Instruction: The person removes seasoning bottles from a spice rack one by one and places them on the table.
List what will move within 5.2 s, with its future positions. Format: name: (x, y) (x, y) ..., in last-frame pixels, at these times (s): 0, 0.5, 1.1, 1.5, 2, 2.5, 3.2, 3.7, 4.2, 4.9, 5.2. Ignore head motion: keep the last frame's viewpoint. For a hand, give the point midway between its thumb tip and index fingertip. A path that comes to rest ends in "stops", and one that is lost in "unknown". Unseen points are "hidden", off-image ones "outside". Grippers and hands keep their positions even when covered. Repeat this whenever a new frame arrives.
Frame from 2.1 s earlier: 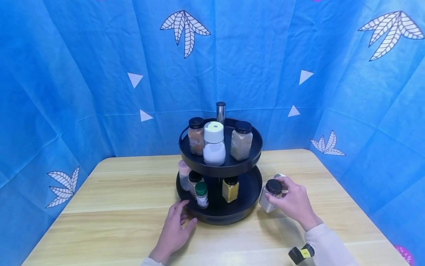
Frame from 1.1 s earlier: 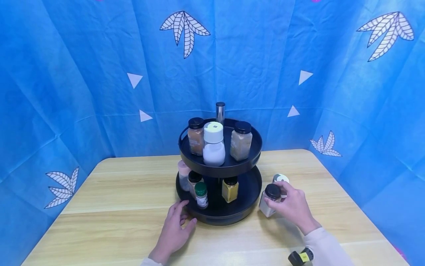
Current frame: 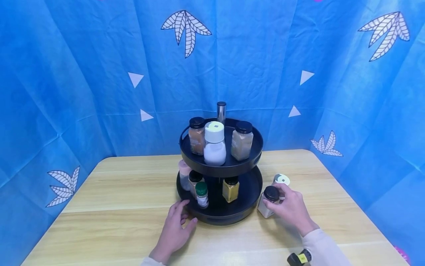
right hand: (266, 195) (265, 196) (265, 197) (265, 196) (265, 195) (264, 193) (261, 187) (257, 183) (247, 182) (238, 183) (235, 182)

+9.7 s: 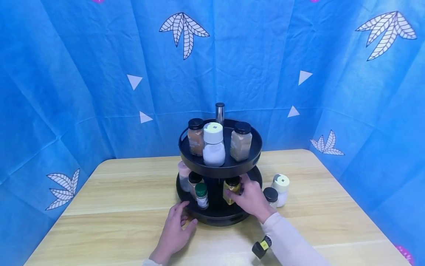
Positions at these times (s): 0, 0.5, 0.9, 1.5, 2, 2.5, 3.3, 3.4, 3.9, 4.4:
black-lidded jar of yellow seasoning: (232, 191) (233, 190) (234, 190) (235, 190) (237, 190) (239, 189) (243, 187) (244, 186) stops
right hand: (229, 185) (231, 186) (233, 185) (235, 184) (236, 185) (238, 184) (244, 182) (244, 182) stops

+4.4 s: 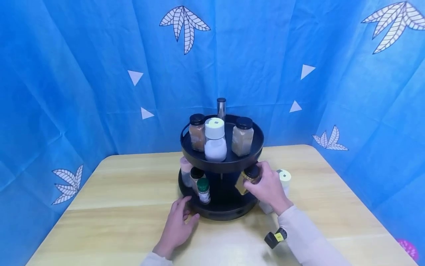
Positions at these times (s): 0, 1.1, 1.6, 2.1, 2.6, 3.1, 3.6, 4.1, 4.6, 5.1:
black-lidded jar of yellow seasoning: (248, 180) (253, 176) (256, 174) (260, 172) (264, 169) (268, 167) (271, 166) (276, 165) (281, 165) (283, 166)
right hand: (248, 175) (254, 172) (256, 170) (260, 168) (265, 165) (269, 163) (274, 162) (279, 161) (284, 161) (287, 162)

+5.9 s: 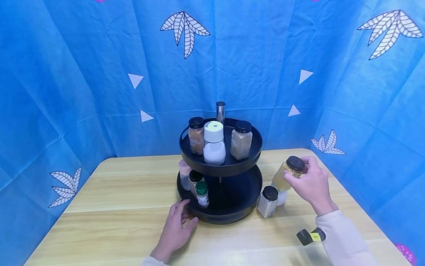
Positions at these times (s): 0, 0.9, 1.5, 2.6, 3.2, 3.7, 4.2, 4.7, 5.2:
black-lidded jar of yellow seasoning: (288, 173) (296, 178) (296, 183) (291, 192) (289, 197) (288, 200) (287, 202) stops
right hand: (291, 168) (300, 172) (299, 177) (293, 186) (289, 191) (287, 195) (286, 197) stops

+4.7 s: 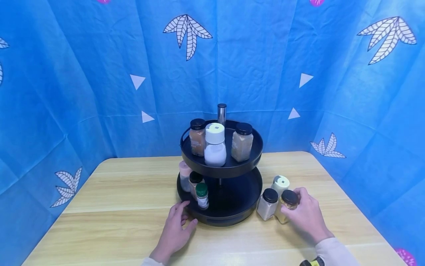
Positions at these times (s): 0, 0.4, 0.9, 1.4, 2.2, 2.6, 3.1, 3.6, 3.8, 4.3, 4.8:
right hand: (286, 201) (286, 202) (287, 202) (286, 202) (277, 209) (245, 211) (238, 213) stops

